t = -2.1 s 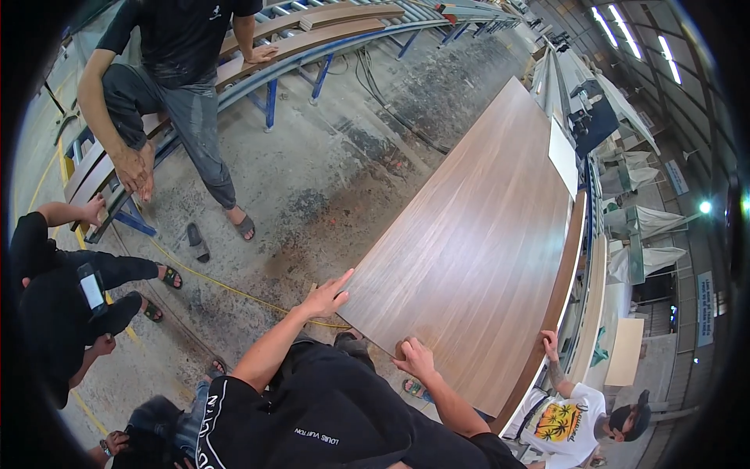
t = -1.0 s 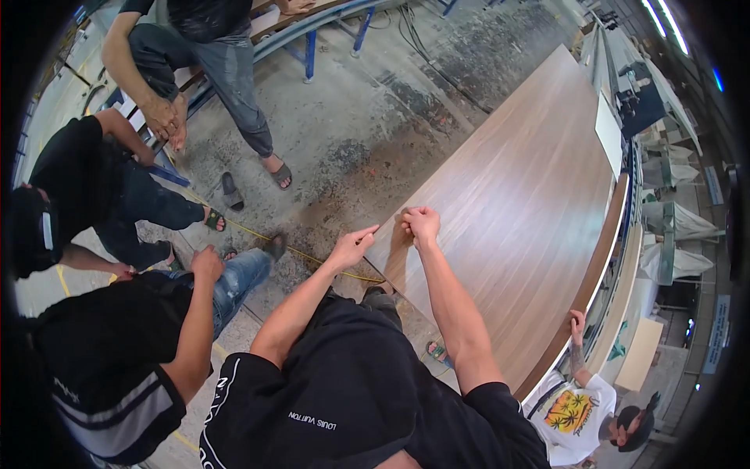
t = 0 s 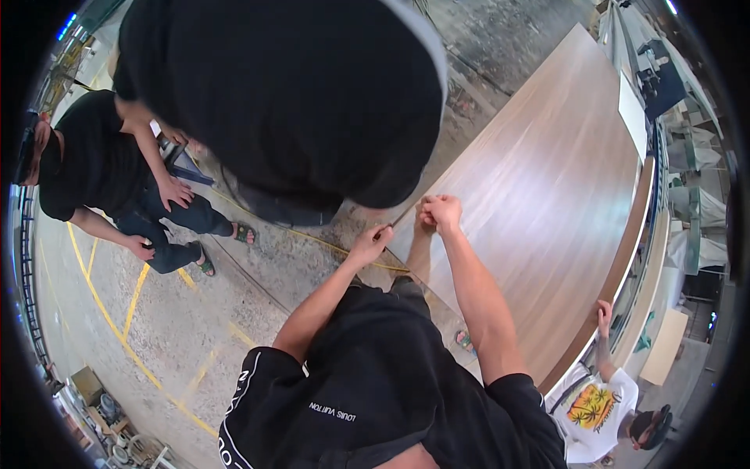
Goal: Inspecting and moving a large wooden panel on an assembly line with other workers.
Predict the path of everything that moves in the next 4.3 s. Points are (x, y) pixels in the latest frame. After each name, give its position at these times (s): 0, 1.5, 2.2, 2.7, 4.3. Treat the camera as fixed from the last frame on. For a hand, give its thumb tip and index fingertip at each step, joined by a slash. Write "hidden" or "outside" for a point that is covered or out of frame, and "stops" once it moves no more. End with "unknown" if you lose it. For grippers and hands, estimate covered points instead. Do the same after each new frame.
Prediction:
large wood-grain panel: (541, 211) (557, 198) (550, 194) (551, 195) (547, 204)
left hand: (391, 230)/(388, 227) (389, 232)/(397, 215) (391, 236)/(398, 219) (376, 237)/(374, 231) unknown
right hand: (425, 199)/(429, 202) (414, 213)/(420, 192) (414, 231)/(412, 213) (403, 244)/(405, 227) (452, 301)/(477, 287)

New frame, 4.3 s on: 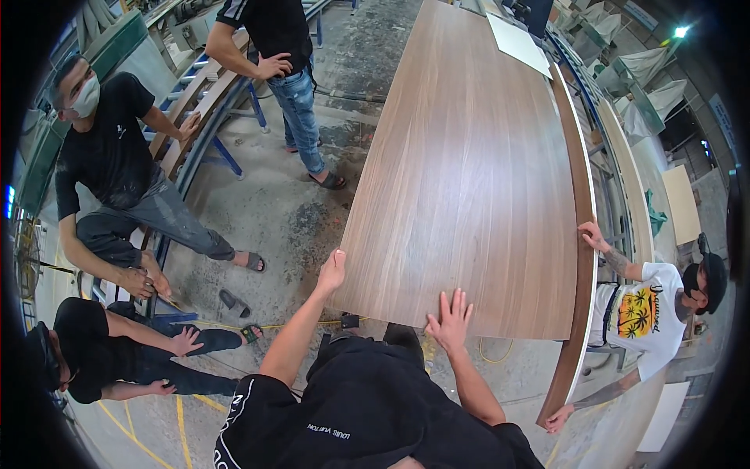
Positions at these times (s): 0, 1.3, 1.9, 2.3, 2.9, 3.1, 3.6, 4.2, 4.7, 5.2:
large wood-grain panel: (469, 182) (471, 175) (471, 171) (483, 182) (484, 188) (484, 192) (482, 183) (476, 172) (480, 181) (478, 179)
right hand: (432, 317)/(447, 293) (407, 325)/(415, 304) (407, 326)/(415, 304) (406, 326)/(415, 305) (403, 325)/(412, 304) stops

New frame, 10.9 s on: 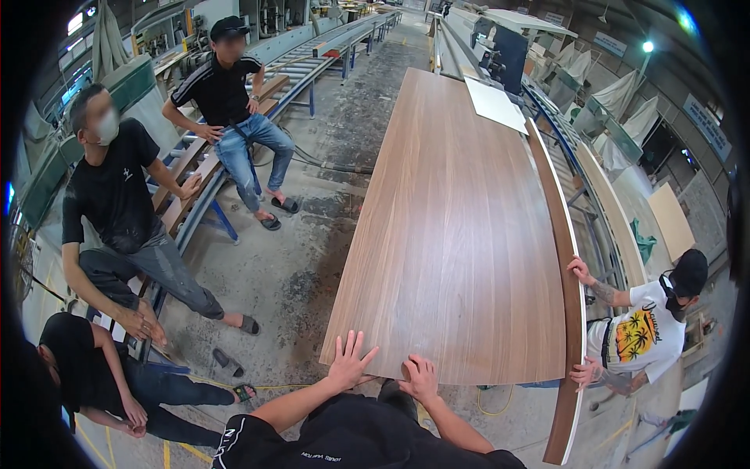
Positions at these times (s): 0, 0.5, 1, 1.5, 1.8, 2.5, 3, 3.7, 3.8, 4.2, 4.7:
large wood-grain panel: (448, 232) (452, 238) (438, 235) (437, 230) (444, 236) (453, 251) (455, 241) (433, 229) (438, 231) (444, 248) (462, 262)
right hand: (400, 382)/(407, 362) (404, 382)/(411, 365) (405, 376)/(415, 360) (405, 374)/(417, 358) (407, 375)/(418, 359) (399, 384)/(405, 362) (418, 383)/(417, 364) (443, 362)/(446, 350) (448, 354)/(450, 342) (493, 313)/(496, 295) (507, 299)/(514, 284)

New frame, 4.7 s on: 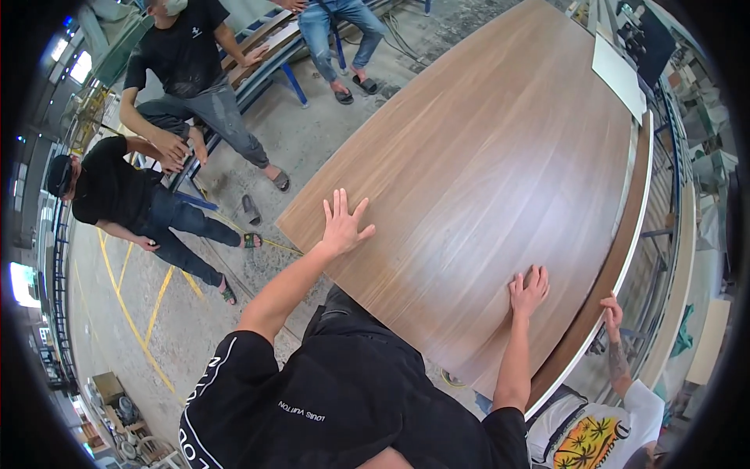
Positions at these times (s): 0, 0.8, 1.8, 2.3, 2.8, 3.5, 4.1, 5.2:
large wood-grain panel: (486, 199) (484, 175) (487, 174) (499, 177) (486, 166) (483, 170) stops
left hand: (373, 228)/(365, 198) (396, 210)/(385, 182) stops

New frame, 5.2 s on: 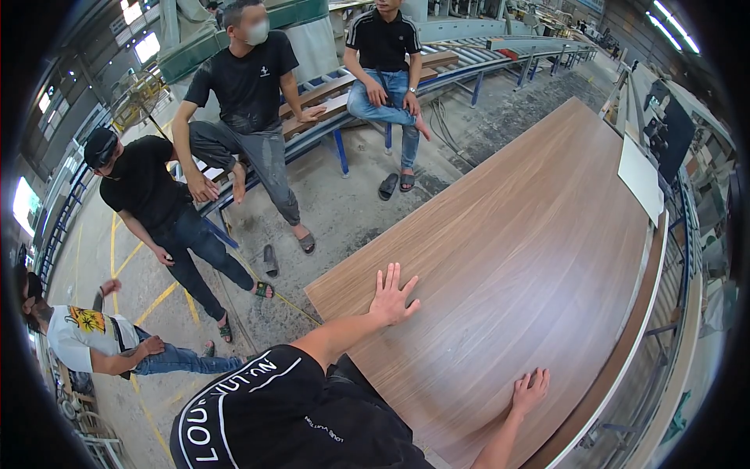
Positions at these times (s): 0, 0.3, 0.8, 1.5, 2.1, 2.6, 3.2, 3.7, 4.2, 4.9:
large wood-grain panel: (504, 279) (506, 282) (507, 281) (513, 284) (513, 282) (507, 288) (494, 297) (489, 292) (495, 281) (502, 289)

